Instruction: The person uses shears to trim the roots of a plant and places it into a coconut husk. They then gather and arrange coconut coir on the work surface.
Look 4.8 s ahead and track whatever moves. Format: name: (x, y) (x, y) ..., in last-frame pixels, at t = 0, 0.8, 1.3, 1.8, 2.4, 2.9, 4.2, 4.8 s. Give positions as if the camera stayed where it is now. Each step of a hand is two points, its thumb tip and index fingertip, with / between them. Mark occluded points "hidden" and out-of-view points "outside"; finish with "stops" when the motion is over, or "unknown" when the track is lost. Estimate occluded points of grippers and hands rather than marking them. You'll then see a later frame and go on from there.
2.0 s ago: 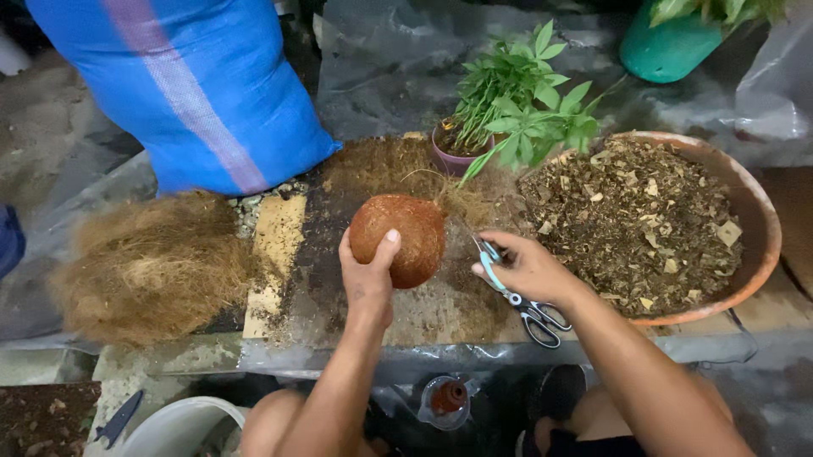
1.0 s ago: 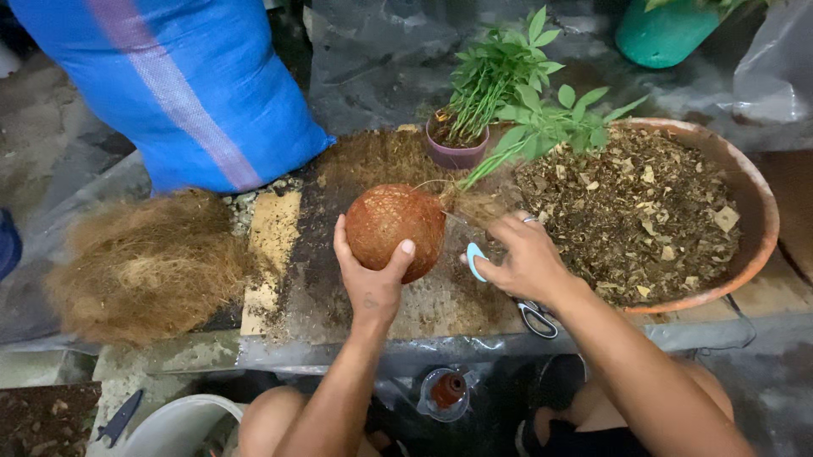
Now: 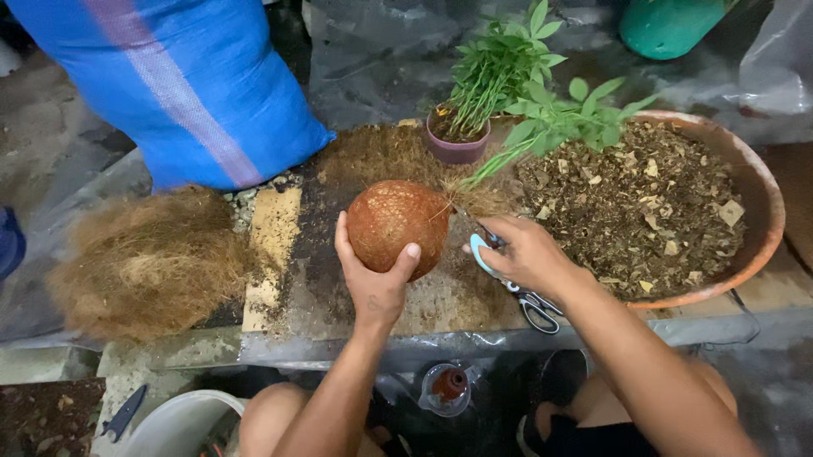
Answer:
plant with round coir-wrapped root ball: (398, 227) (392, 230) (390, 232) (392, 232) (394, 235) (385, 230) (392, 236) (412, 237)
left hand: (414, 248)/(345, 213) (383, 237)/(349, 211) (371, 239)/(352, 216) (379, 243)/(351, 212) (380, 247)/(352, 213) (396, 256)/(330, 216) (419, 276)/(330, 232) (422, 269)/(345, 234)

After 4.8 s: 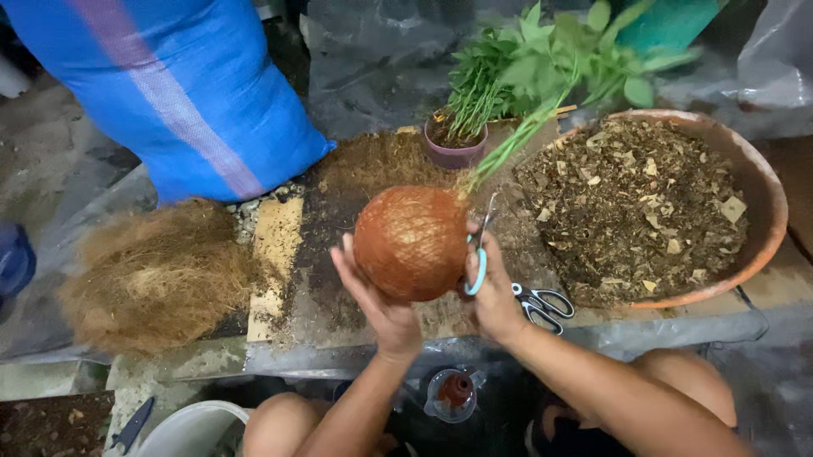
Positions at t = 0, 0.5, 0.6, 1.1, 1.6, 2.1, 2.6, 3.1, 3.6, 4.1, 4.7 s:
plant with round coir-wrapped root ball: (410, 242) (387, 237) (378, 234) (387, 236) (389, 238) stops
left hand: (420, 274)/(345, 242) (345, 256)/(354, 219) (338, 258)/(342, 215) (357, 262)/(347, 212) (361, 264)/(344, 213) (364, 269)/(345, 214) (363, 267)/(344, 214) (358, 264)/(348, 217) (382, 271)/(340, 219) (377, 270)/(341, 220) (369, 268)/(349, 218)
right hand: (466, 258)/(467, 226) (462, 269)/(465, 228) (470, 270)/(471, 229) (475, 268)/(477, 230) (471, 270)/(475, 223) (474, 265)/(478, 220) (477, 261)/(474, 225) (492, 268)/(472, 249) (488, 258)/(472, 245) (473, 268)/(475, 227) (472, 263)/(474, 226)

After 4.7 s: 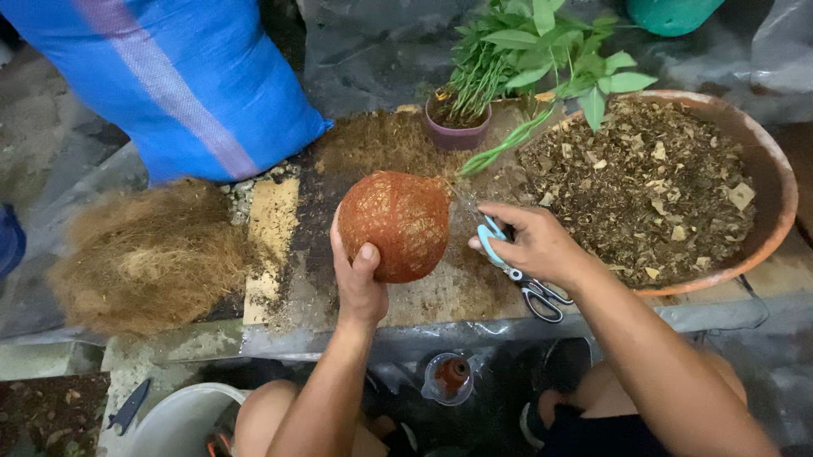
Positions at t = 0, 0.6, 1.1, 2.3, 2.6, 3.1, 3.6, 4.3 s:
light blue-handled scissors: (488, 234) (495, 225) (492, 231) (499, 226) (497, 228) (504, 218) (483, 245) (481, 235)
left hand: (370, 250)/(350, 197) (386, 257)/(337, 202) (394, 258)/(340, 202) (401, 273)/(335, 207) (416, 283)/(338, 212) (408, 278)/(333, 212) (423, 278)/(326, 224) (366, 242)/(338, 204)
right hand: (476, 246)/(478, 208) (493, 245)/(476, 224) (479, 246)/(483, 209) (501, 241)/(482, 229) (493, 246)/(479, 233) (499, 238)/(480, 221) (466, 256)/(467, 213) (467, 252)/(471, 210)

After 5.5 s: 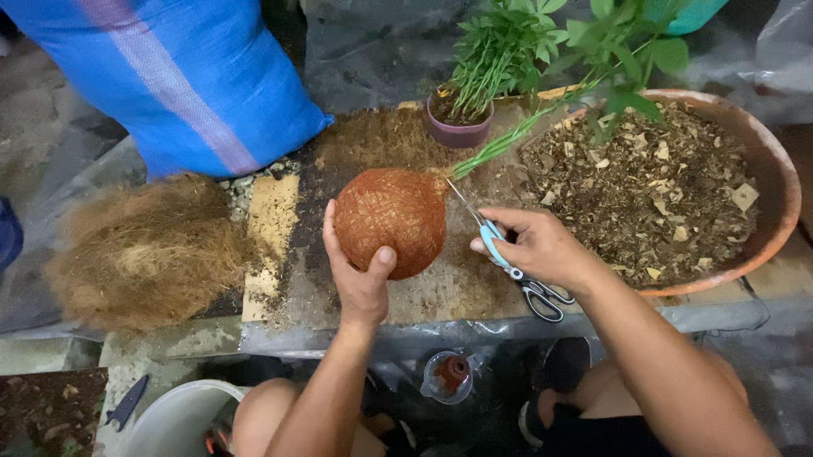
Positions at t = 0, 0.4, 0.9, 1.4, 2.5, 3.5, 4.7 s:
left hand: (389, 251)/(332, 203) (390, 262)/(322, 206) (407, 275)/(329, 209) (399, 269)/(325, 211) (404, 275)/(324, 214) (421, 288)/(325, 224) (430, 289)/(331, 233)
right hand: (477, 247)/(477, 215) (484, 247)/(485, 210) (487, 260)/(487, 215) (479, 248)/(474, 215) (489, 241)/(473, 221) (488, 253)/(471, 232) (483, 255)/(474, 227)

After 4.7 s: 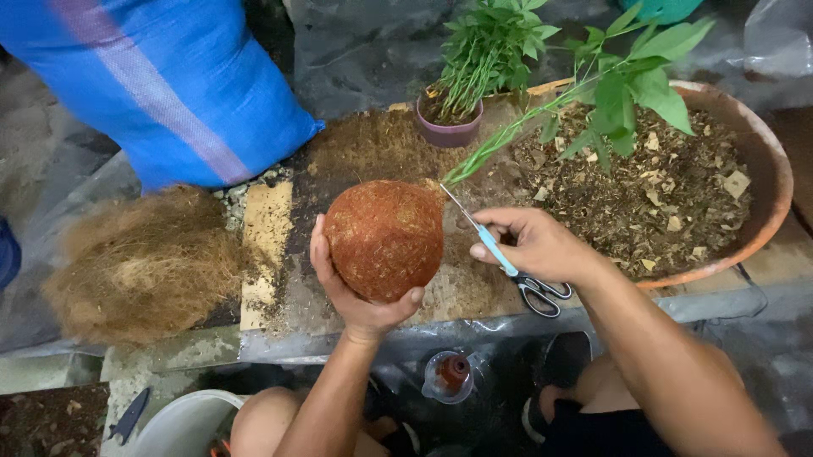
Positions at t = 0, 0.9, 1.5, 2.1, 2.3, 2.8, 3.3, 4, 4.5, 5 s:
plant with round coir-wrapped root ball: (384, 239) (415, 229) (371, 210) (381, 218) (381, 218) (372, 217) (376, 223) (376, 229) stops
left hand: (422, 290)/(321, 238) (436, 266)/(333, 219) (350, 236)/(324, 192) (375, 258)/(324, 201) (381, 261)/(319, 205) (377, 261)/(309, 207) (396, 271)/(311, 215) (418, 281)/(310, 232) (421, 284)/(315, 242) (426, 291)/(325, 248)
right hand: (475, 253)/(465, 226) (473, 241)/(475, 202) (479, 244)/(479, 202) (470, 252)/(469, 213) (468, 249)/(465, 213) (476, 249)/(460, 224) (465, 243)/(451, 224) (478, 237)/(460, 227) stops

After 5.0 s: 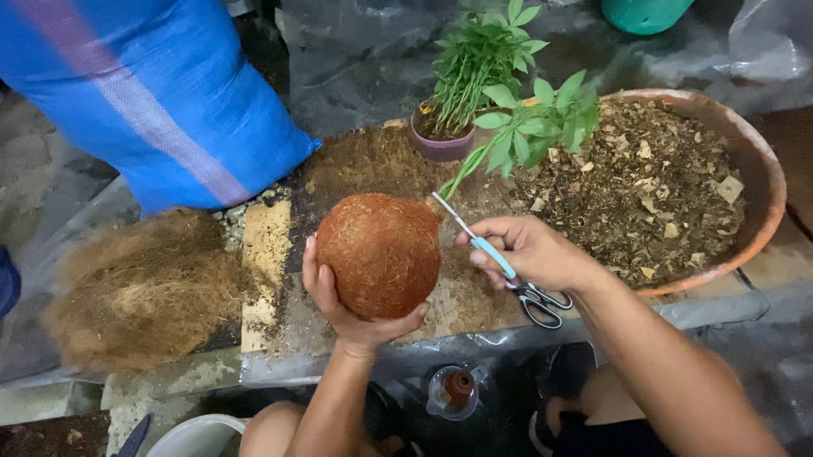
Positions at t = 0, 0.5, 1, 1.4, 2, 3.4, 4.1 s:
plant with round coir-wrapped root ball: (377, 255) (368, 239) (380, 243) (382, 244) (385, 245) (400, 249) (397, 250)
left hand: (426, 308)/(325, 270) (334, 263)/(332, 223) (330, 258)/(358, 226) (335, 259)/(361, 229) (338, 259)/(362, 229) (331, 254)/(389, 228) (329, 255)/(387, 226)
right hand: (473, 258)/(460, 244) (470, 265)/(461, 230) (467, 266)/(466, 226) (466, 265)/(467, 224) (472, 261)/(467, 220) (470, 256)/(463, 218) (463, 266)/(456, 231)

